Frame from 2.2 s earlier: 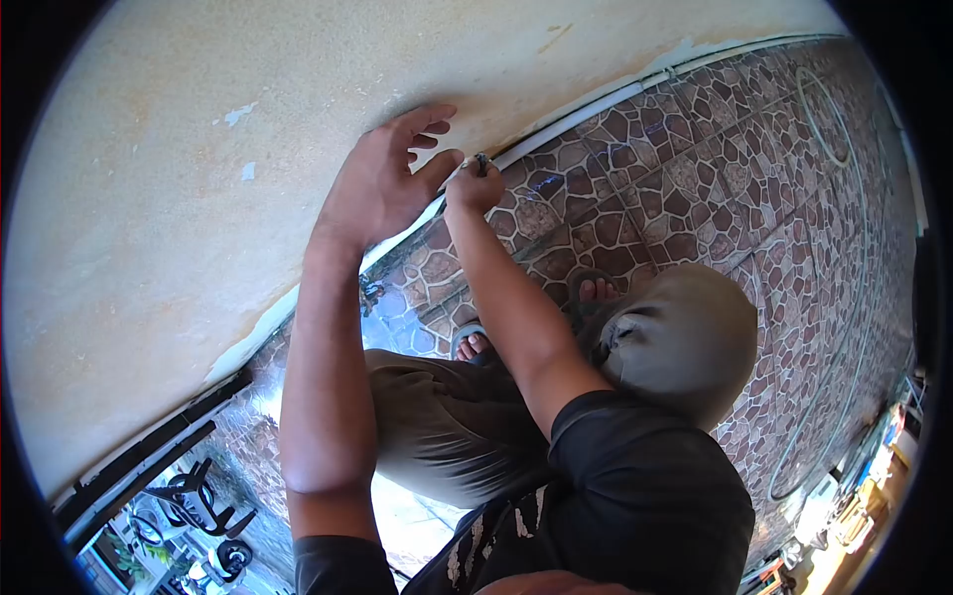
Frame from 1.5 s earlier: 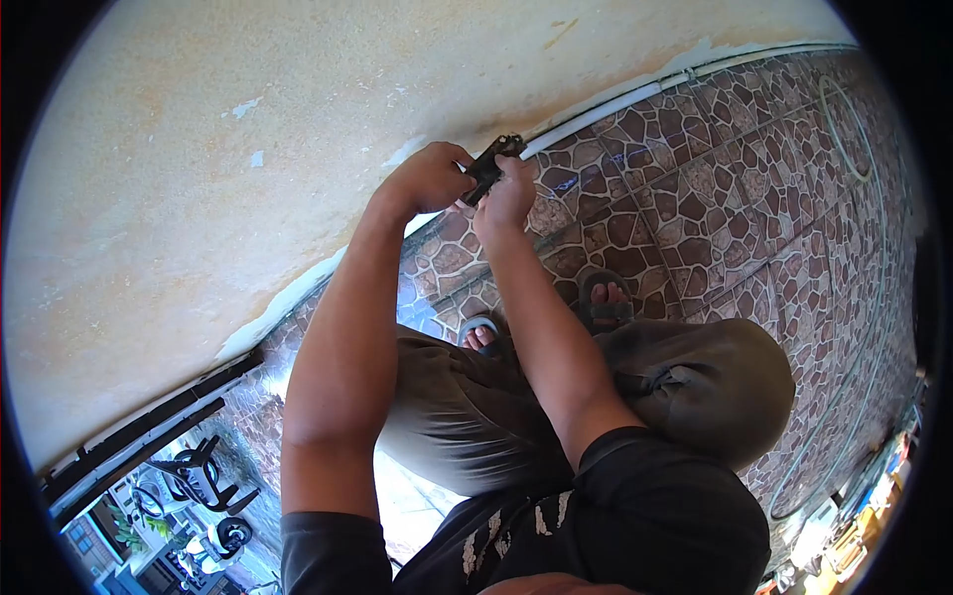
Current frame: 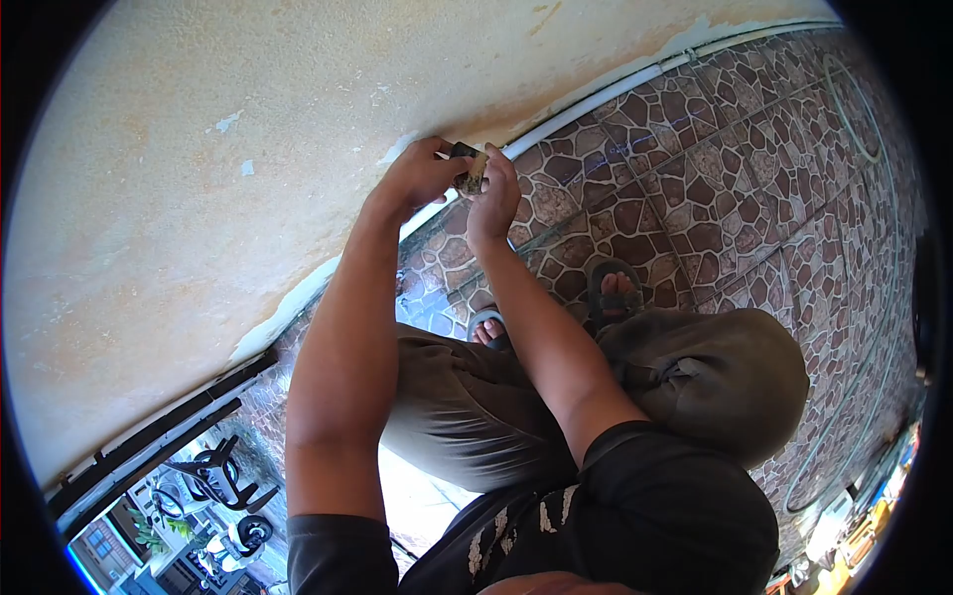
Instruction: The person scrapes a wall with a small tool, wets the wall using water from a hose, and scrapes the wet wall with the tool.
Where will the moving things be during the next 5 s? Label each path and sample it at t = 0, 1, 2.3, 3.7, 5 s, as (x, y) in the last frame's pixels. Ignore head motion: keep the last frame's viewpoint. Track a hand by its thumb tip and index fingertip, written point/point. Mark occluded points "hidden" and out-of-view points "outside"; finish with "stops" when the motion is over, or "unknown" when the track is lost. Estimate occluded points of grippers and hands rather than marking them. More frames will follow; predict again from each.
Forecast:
left hand: (468, 163)/(460, 159) (445, 172)/(441, 177) (375, 95)/(322, 38) (411, 84)/(361, 11) (416, 84)/(361, 14)
right hand: (491, 160)/(486, 146) (482, 183)/(521, 162) (463, 158)/(464, 153) (453, 170)/(467, 162) (463, 158)/(470, 152)

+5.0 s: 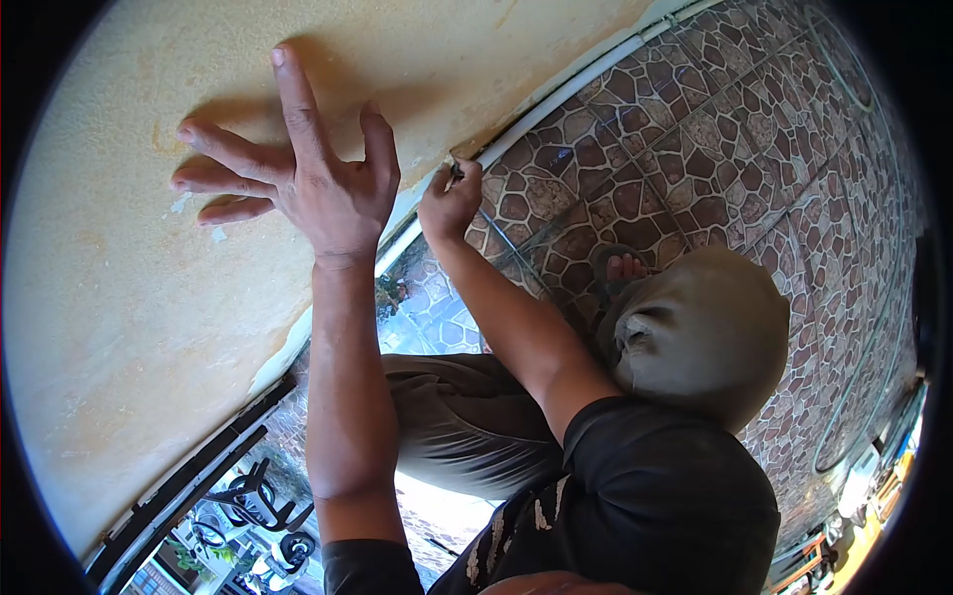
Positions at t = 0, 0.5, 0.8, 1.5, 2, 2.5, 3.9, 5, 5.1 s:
small dark scraping tool: (453, 173) (444, 179) (414, 204) (425, 192) (429, 189) (440, 181) (368, 250) (385, 240) (380, 238)
left hand: (375, 109)/(293, 50) (303, 132)/(172, 104) (311, 135)/(171, 117) (321, 140)/(191, 108) (256, 167)/(139, 157) (238, 199)/(104, 213) (241, 208)/(145, 208) (236, 245)/(132, 252) (233, 242)/(132, 245)
right hand: (447, 166)/(454, 158) (442, 176)/(448, 170) (405, 200)/(412, 194) (413, 186)/(420, 186) (418, 183)/(424, 182) (428, 174)/(434, 174) (358, 247)/(365, 248) (374, 238)/(379, 238) (373, 239)/(379, 239)

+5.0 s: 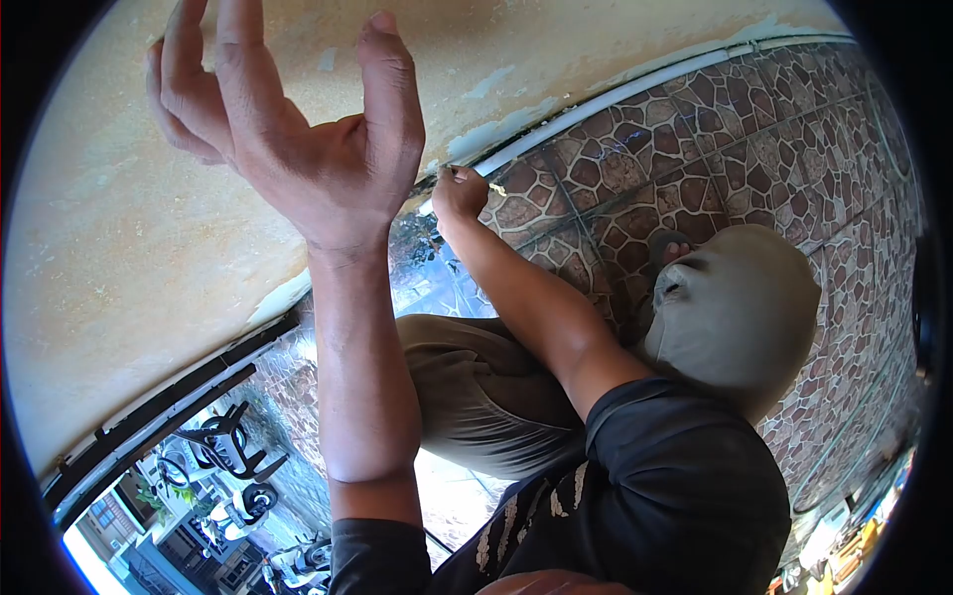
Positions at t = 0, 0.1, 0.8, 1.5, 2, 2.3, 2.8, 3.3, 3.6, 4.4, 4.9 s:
small dark scraping tool: (451, 173) (446, 169) (456, 168) (507, 142) (511, 138) (545, 126) (542, 125) (548, 121) (557, 113) (542, 127) (543, 126)
left hand: (428, 19)/outside (422, 16)/outside (390, 25)/outside (432, 8)/outside outside outside outside (444, 18)/outside (457, 7)/outside (486, 1)/outside (479, 3)/outside
right hand: (441, 167)/(444, 170) (440, 167)/(444, 170) (450, 163)/(452, 165) (506, 135)/(506, 140) (504, 130)/(508, 134) (543, 122)/(545, 127) (542, 116)/(543, 121) (548, 111)/(546, 117) (555, 104)/(554, 109) (537, 116)/(537, 123) (537, 114)/(538, 121)

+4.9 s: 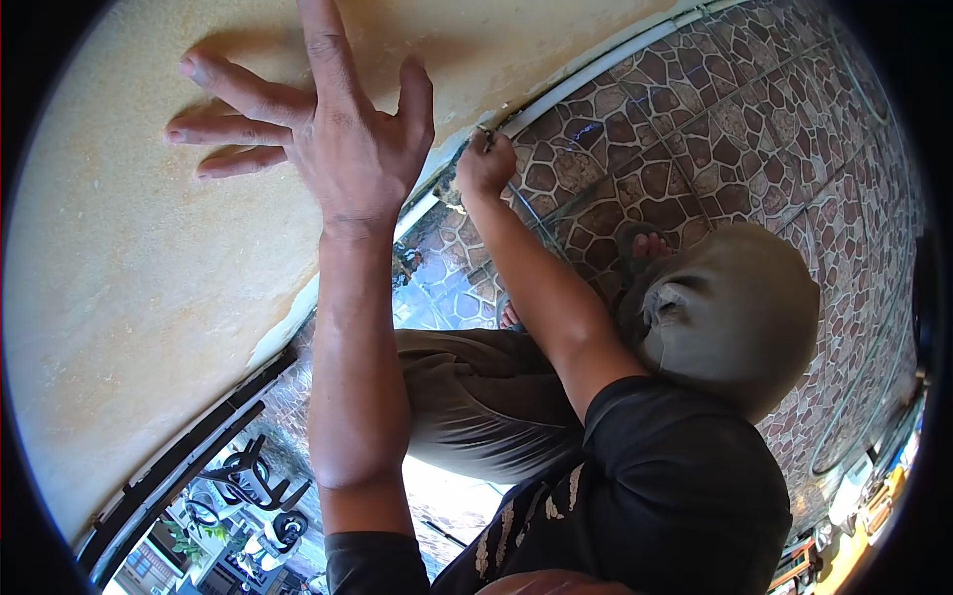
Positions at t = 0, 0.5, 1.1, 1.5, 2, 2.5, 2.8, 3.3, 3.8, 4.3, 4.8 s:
small dark scraping tool: (487, 140) (487, 140) (495, 143) (467, 160) (491, 141) (476, 155) (483, 150) (471, 159) (487, 144) (471, 161) (539, 99)
left hand: (364, 56)/outside (409, 57)/outside (402, 71)/outside (409, 61)/outside (439, 62)/outside (442, 66)/outside (359, 65)/outside (356, 58)/outside (436, 71)/outside (448, 59)/outside (481, 17)/outside
right hand: (478, 130)/(482, 135) (485, 135)/(486, 145) (487, 140)/(491, 142) (460, 157)/(460, 165) (480, 140)/(476, 145) (473, 151)/(470, 160) (481, 139)/(482, 144) (462, 150)/(463, 157) (484, 137)/(483, 142) (470, 151)/(469, 160) (539, 93)/(540, 92)

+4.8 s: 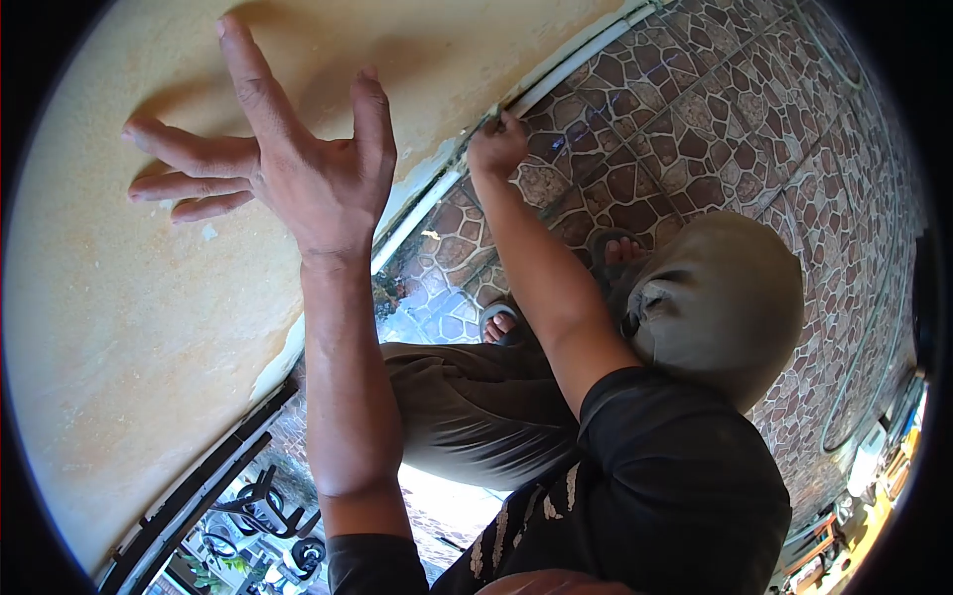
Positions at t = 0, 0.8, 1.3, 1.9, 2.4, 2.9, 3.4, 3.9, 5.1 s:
small dark scraping tool: (496, 120) (480, 134) (488, 127) (488, 124) (495, 111) (500, 106) (492, 128) (515, 90) (515, 97)
left hand: (390, 76)/(254, 20) (418, 57)/outside (406, 70)/outside (413, 71)/outside (414, 83)/(346, 1) (435, 79)/outside (424, 81)/outside (415, 85)/outside (410, 64)/outside
right hand: (495, 114)/(496, 113) (479, 125)/(479, 127) (486, 122)/(487, 125) (488, 116)/(488, 117) (489, 107)/(491, 111) (497, 98)/(497, 98) (484, 125)/(484, 127) (507, 80)/(503, 82) (513, 87)/(519, 83)

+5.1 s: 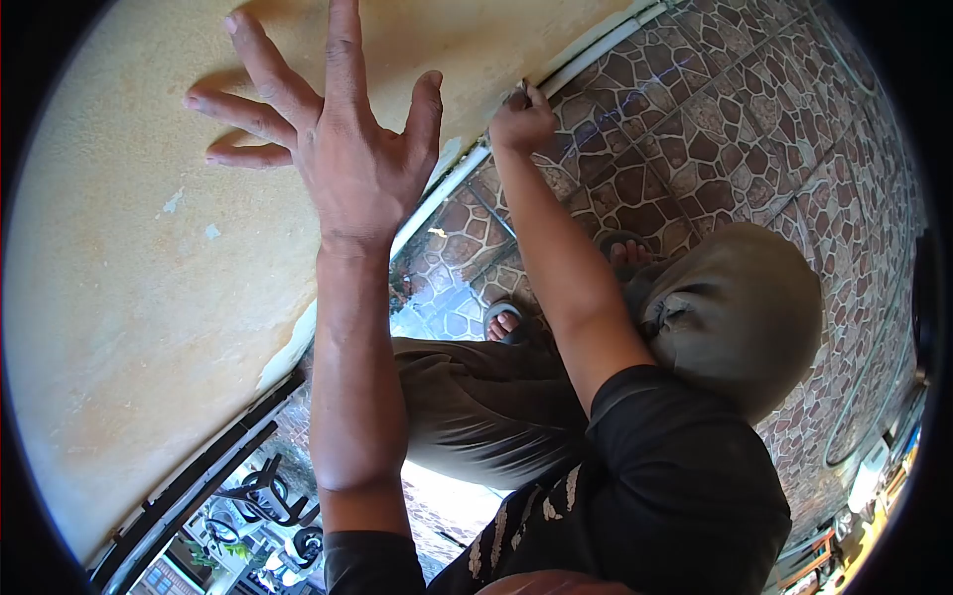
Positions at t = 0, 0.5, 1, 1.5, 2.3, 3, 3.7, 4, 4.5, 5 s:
small dark scraping tool: (521, 97) (450, 154) (441, 153) (413, 212) (389, 199) (392, 222) (391, 234) (408, 219) (417, 193) (444, 190)
left hand: (403, 69)/outside (433, 73)/outside outside unknown
right hand: (519, 86)/(525, 82) (446, 153)/(447, 146) (437, 151)/(436, 149) (406, 208)/(408, 211) (383, 193)/(390, 187) (386, 218)/(394, 214) (382, 231)/(386, 228) (397, 216)/(403, 210) (415, 182)/(418, 173) (434, 191)/(447, 180)

